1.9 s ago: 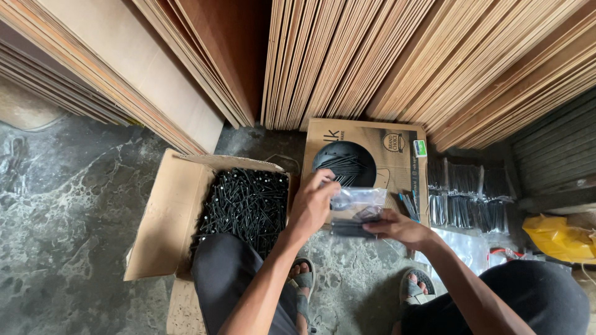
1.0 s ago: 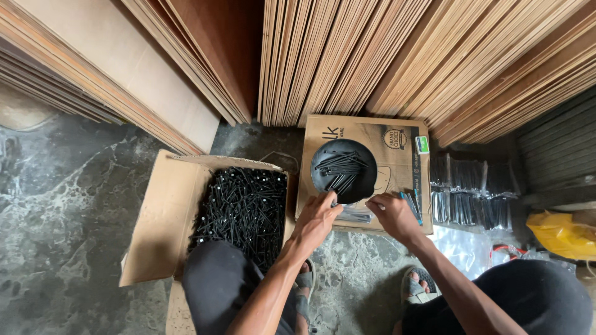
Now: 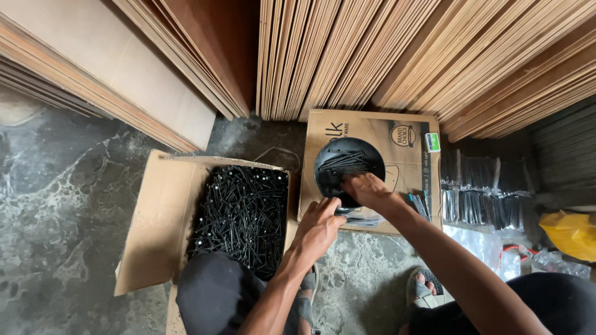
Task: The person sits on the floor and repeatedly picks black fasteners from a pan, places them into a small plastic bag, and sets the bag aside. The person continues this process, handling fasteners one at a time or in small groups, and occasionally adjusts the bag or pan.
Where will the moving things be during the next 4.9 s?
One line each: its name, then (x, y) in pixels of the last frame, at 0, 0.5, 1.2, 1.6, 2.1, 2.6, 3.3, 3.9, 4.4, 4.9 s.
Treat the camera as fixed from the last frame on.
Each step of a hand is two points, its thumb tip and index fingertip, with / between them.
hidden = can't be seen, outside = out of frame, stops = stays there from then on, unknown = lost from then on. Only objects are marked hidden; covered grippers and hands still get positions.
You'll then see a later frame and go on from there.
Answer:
bunch of black nails: hidden (381, 180) (389, 208) hidden hidden hidden hidden hidden hidden hidden
bunch of black nails: hidden hidden hidden hidden hidden hidden hidden (368, 186) (356, 216) (357, 214)
left hand: (336, 219)/(339, 228) (334, 217)/(338, 223) (336, 218)/(339, 220) (334, 218)/(336, 221) (335, 222)/(338, 228) (335, 222)/(337, 224) (332, 221)/(338, 223) stops
right hand: (336, 187)/(340, 183) (375, 189)/(380, 185) (381, 216)/(381, 208) (367, 220)/(356, 217) (368, 218)/(373, 224) (355, 181)/(353, 177) (357, 181)/(359, 179) (361, 195)/(361, 192) (371, 226)/(368, 222) (373, 221)/(375, 225)

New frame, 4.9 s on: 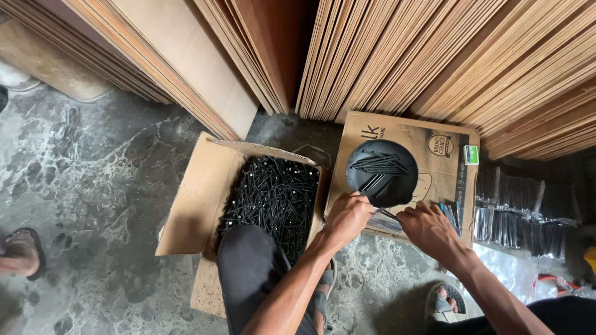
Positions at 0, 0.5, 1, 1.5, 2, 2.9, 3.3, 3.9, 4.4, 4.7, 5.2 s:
bunch of black nails: hidden hidden hidden hidden hidden (421, 205) (400, 212) hidden hidden hidden hidden
right hand: (402, 222)/(404, 226) (404, 232)/(406, 235) (403, 186)/(399, 185) (395, 176)/(391, 173) (396, 177)/(390, 173) (416, 216)/(420, 211) (405, 220)/(402, 213) (407, 220)/(409, 229) (387, 221)/(387, 211) (407, 222)/(410, 224) (400, 185)/(396, 180)

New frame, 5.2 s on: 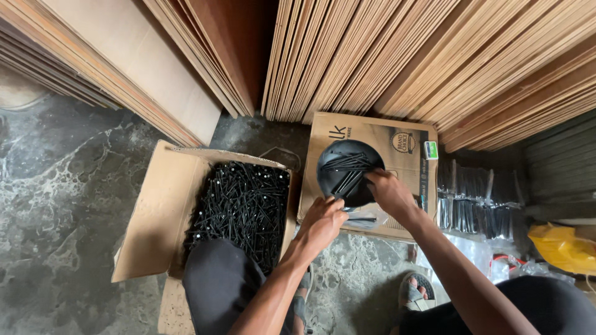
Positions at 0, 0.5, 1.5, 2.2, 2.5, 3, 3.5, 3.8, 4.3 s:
right hand: (369, 185)/(365, 180) (362, 178)/(359, 178) (386, 221)/(381, 223) (361, 222)/(361, 222) (373, 222)/(377, 228) (374, 204)/(374, 204) (350, 179)/(343, 171) (345, 178)/(341, 173) (361, 174)/(364, 172)

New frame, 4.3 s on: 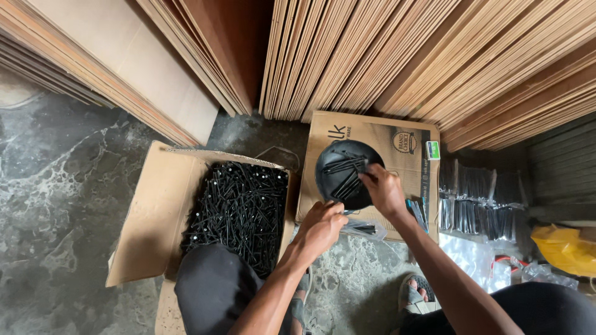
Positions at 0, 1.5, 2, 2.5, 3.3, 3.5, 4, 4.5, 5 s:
bunch of black nails: (361, 170) (358, 219) hidden hidden hidden hidden hidden hidden hidden
bunch of black nails: hidden hidden hidden hidden hidden hidden hidden (363, 182) (368, 208)
right hand: (360, 176)/(363, 175) (369, 226)/(360, 220) (370, 231)/(369, 228) (366, 185)/(362, 177) (361, 174)/(359, 174) (360, 174)/(358, 165) (353, 172)/(352, 169) (357, 180)/(366, 179) (383, 220)/(378, 217)

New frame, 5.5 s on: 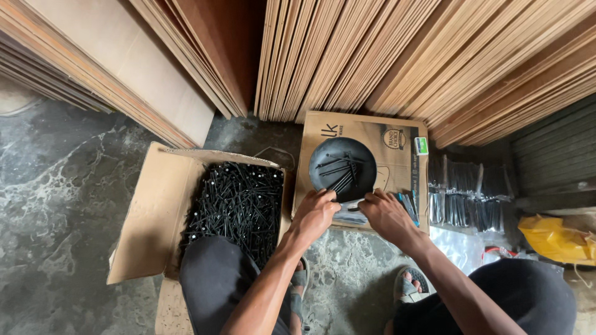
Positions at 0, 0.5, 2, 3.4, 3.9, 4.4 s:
bunch of black nails: hidden hidden hidden (360, 170) (368, 203) hidden
right hand: (362, 210)/(368, 215) (350, 216)/(351, 218) (357, 167)/(353, 164) (352, 173)/(362, 172) (367, 208)/(363, 204) (371, 212)/(370, 216)

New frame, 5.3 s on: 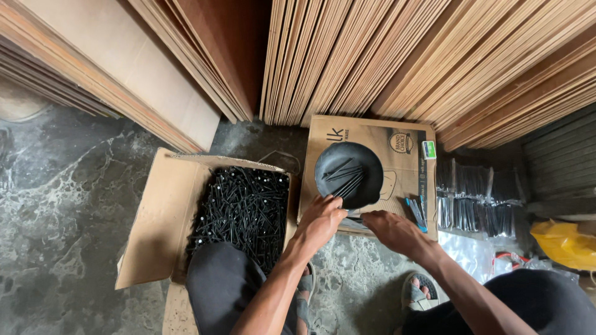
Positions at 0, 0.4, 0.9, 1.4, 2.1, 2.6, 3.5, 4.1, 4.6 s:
bunch of black nails: hidden hidden hidden hidden (355, 185) (369, 215) hidden hidden hidden
right hand: (369, 225)/(361, 229) (370, 201)/(371, 197) (351, 188)/(347, 187) (346, 190)/(345, 188) (348, 187)/(352, 183) (372, 219)/(369, 214) (367, 228)/(374, 234) (349, 185)/(339, 181) (348, 183)/(344, 181)

